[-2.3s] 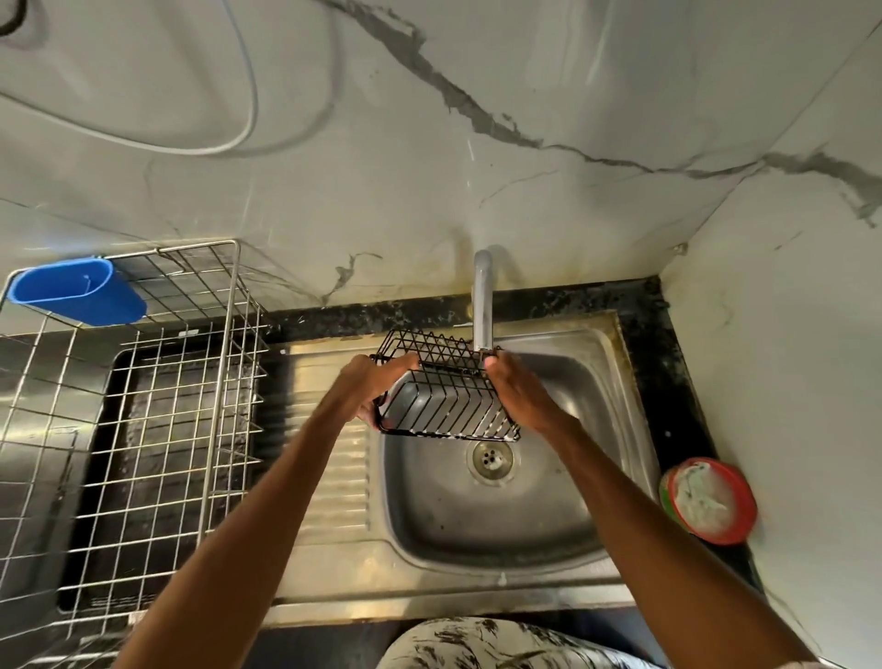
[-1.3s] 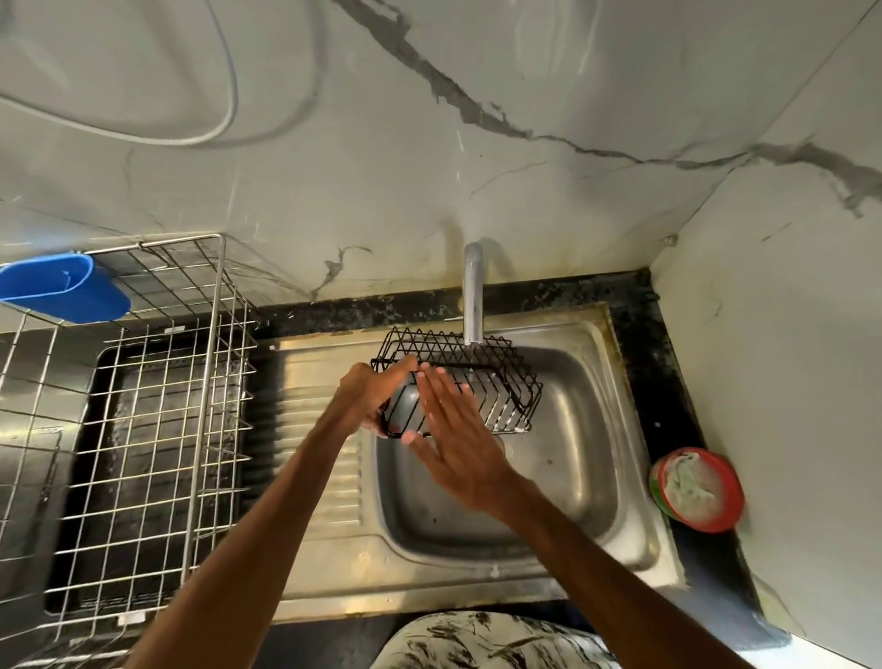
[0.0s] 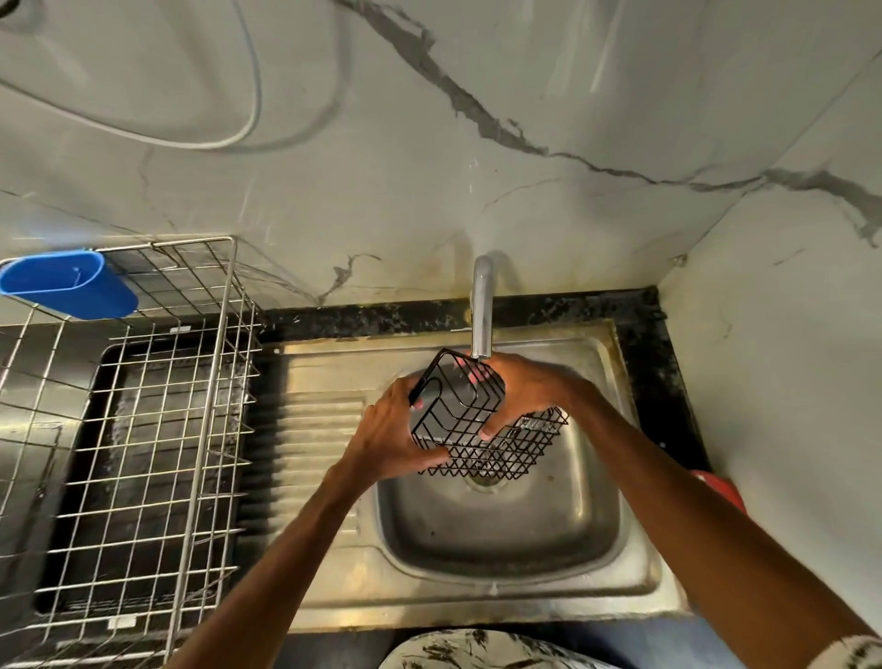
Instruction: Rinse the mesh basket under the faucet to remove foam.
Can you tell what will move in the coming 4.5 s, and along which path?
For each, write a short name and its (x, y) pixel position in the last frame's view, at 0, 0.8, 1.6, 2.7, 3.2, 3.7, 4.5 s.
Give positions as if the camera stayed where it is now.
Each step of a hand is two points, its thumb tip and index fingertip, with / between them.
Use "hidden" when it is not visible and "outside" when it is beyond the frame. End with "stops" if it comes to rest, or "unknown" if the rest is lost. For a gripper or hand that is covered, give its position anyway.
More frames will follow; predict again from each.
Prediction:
black wire mesh basket: (482, 417) (454, 414) (463, 422) (444, 412) (440, 422) (444, 422) (435, 428)
left hand: (450, 456)/(426, 380) (458, 341)/(476, 366) (443, 360)/(458, 391) (411, 354)/(429, 381) (411, 371)/(413, 395) (438, 368)/(440, 397) (424, 378)/(429, 404)
right hand: (483, 443)/(472, 360) (491, 432)/(475, 349) (486, 387)/(497, 360) (465, 369)/(462, 360) (474, 395)/(494, 353) (466, 382)/(488, 338) (463, 360)/(466, 347)

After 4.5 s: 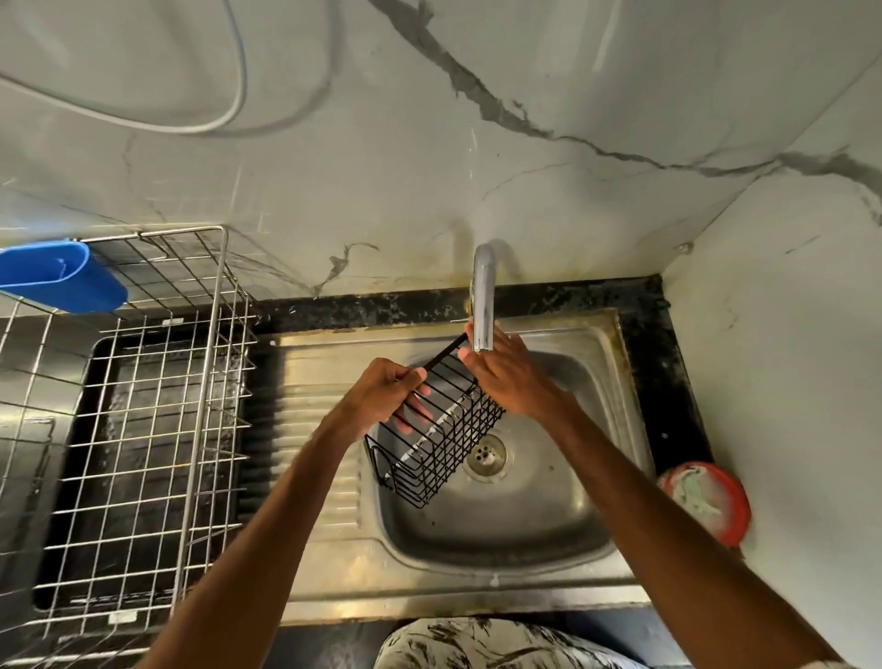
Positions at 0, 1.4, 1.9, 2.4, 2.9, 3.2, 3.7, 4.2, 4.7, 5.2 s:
black wire mesh basket: (436, 422) (438, 421) (438, 428) (445, 449) (466, 430) (455, 443) (446, 431) (453, 428) (441, 417) (444, 419)
left hand: (424, 371)/(429, 397) (426, 382)/(423, 409) (443, 349)/(455, 377) (459, 375)/(465, 407) (456, 360)/(475, 374) (457, 358)/(474, 370) (456, 361)/(469, 385) (458, 353)/(470, 388) (426, 345)/(439, 378) (432, 351)/(449, 380)
right hand: (464, 352)/(466, 338) (459, 392)/(487, 339) (447, 397)/(462, 354) (461, 363)/(462, 373) (455, 380)/(472, 368) (448, 394)/(462, 354) (471, 351)/(469, 342) (473, 374)/(467, 342) (434, 408)/(437, 359) (478, 351)/(484, 339)

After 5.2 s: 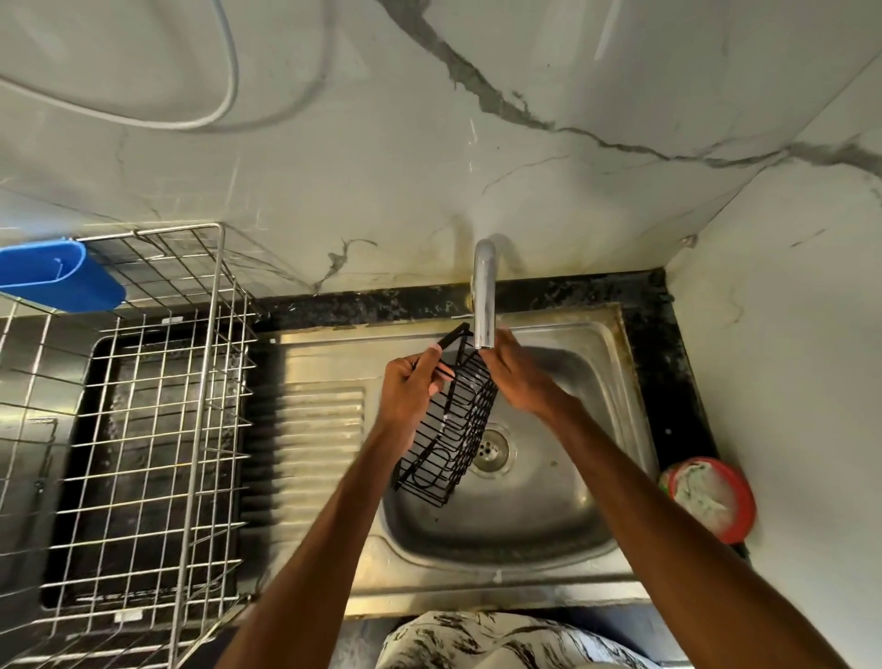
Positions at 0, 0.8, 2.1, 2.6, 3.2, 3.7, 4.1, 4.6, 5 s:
black wire mesh basket: (446, 417) (458, 429) (467, 379) (464, 382) (468, 385) (462, 389) (439, 393) (446, 390) (451, 388)
left hand: (434, 348)/(451, 377) (428, 359)/(440, 394) (430, 394)/(422, 407) (425, 396)/(417, 410) (428, 388)/(417, 403) (422, 390)/(408, 411) (388, 407)/(385, 421) (392, 405)/(384, 418) (415, 400)/(404, 418)
right hand: (480, 348)/(485, 336) (479, 363)/(485, 368) (453, 382)/(465, 346) (468, 368)/(477, 332) (447, 381)/(466, 337) (439, 383)/(458, 338) (506, 360)/(518, 344) (418, 409)/(433, 353) (442, 401)/(461, 348)

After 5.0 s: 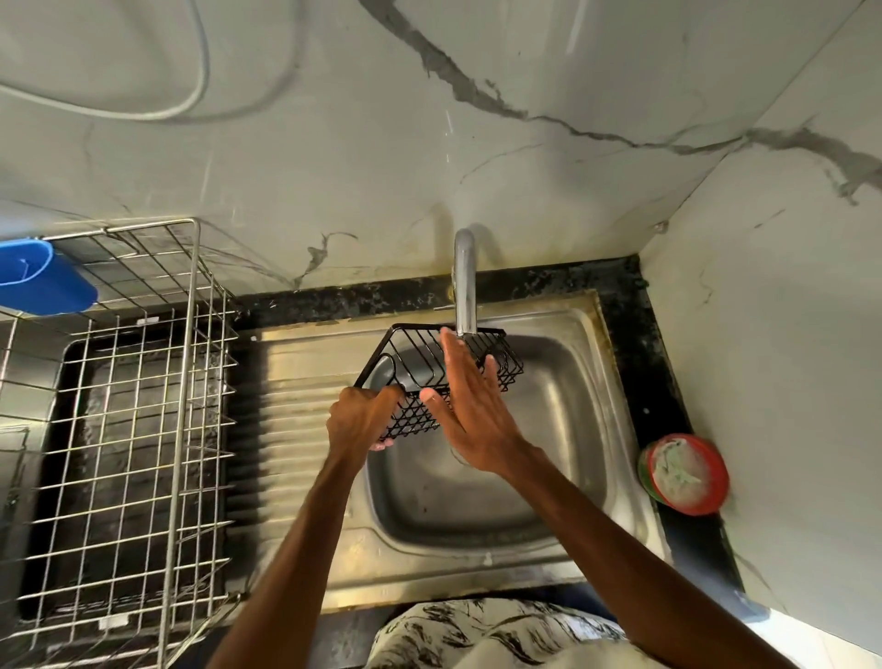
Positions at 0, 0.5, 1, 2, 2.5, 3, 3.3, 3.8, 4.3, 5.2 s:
black wire mesh basket: (436, 377) (424, 381) (437, 395) (463, 377) (469, 390) (454, 389) (452, 400) (451, 401) (442, 402) (434, 397)
left hand: (400, 390)/(390, 409) (402, 388)/(388, 414) (399, 418)/(390, 428) (375, 426)/(378, 407) (465, 384)/(435, 345) (431, 374)/(416, 361) (445, 384)/(426, 358) (428, 372)/(421, 358) (431, 382)/(411, 363) (418, 390)/(398, 374)
right hand: (427, 388)/(443, 336) (415, 380)/(421, 334) (469, 355)/(504, 331) (500, 341)/(513, 323) (456, 365)/(475, 317) (440, 368)/(460, 327) (436, 379)/(454, 327) (416, 388)/(433, 333) (434, 374)/(449, 328) (430, 361)/(447, 315)

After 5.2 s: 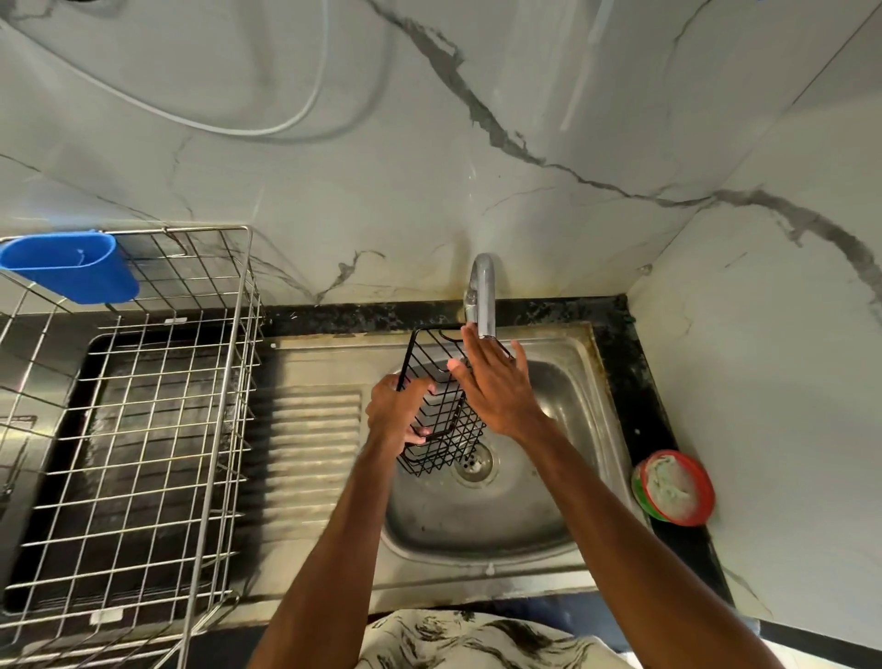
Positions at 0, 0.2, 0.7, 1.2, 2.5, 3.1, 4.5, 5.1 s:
black wire mesh basket: (449, 400) (443, 404) (442, 403) (451, 397) (494, 384) (477, 391) (459, 374) (459, 385)
left hand: (436, 391)/(415, 379) (439, 395)/(415, 383) (431, 395)/(410, 384) (428, 396)/(412, 383) (454, 379)/(442, 353) (440, 385)/(426, 369) (403, 375)/(405, 384) (418, 389)/(407, 384)
right hand: (453, 361)/(467, 324) (470, 353)/(471, 335) (457, 355)/(462, 334) (479, 337)/(495, 339) (487, 356)/(483, 348) (464, 359)/(483, 337) (391, 406)/(406, 364) (437, 395)/(442, 355)

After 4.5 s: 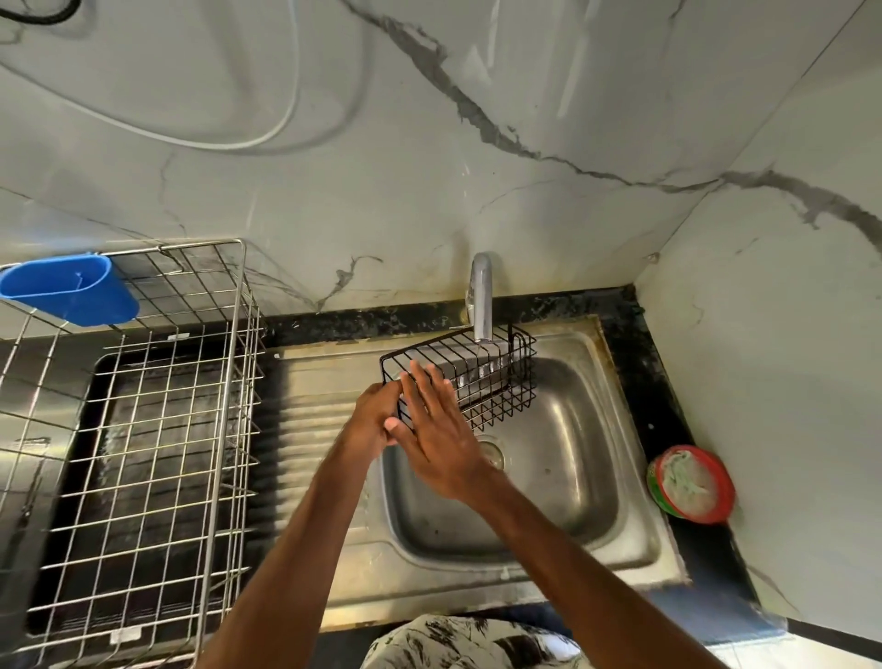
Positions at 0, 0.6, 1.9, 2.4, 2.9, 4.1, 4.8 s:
black wire mesh basket: (463, 378) (463, 389) (476, 416) (494, 411) (534, 402) (509, 433) (505, 432)
left hand: (406, 382)/(409, 390) (422, 395)/(411, 390) (425, 441)/(428, 399) (395, 416)/(400, 385) (457, 385)/(469, 382) (463, 387)/(463, 407) (460, 384)/(452, 401)
right hand: (394, 417)/(408, 372) (441, 401)/(444, 360) (530, 415)/(533, 421) (571, 400)/(567, 405) (586, 414)/(598, 416) (476, 361)/(465, 374) (481, 383)/(477, 391)

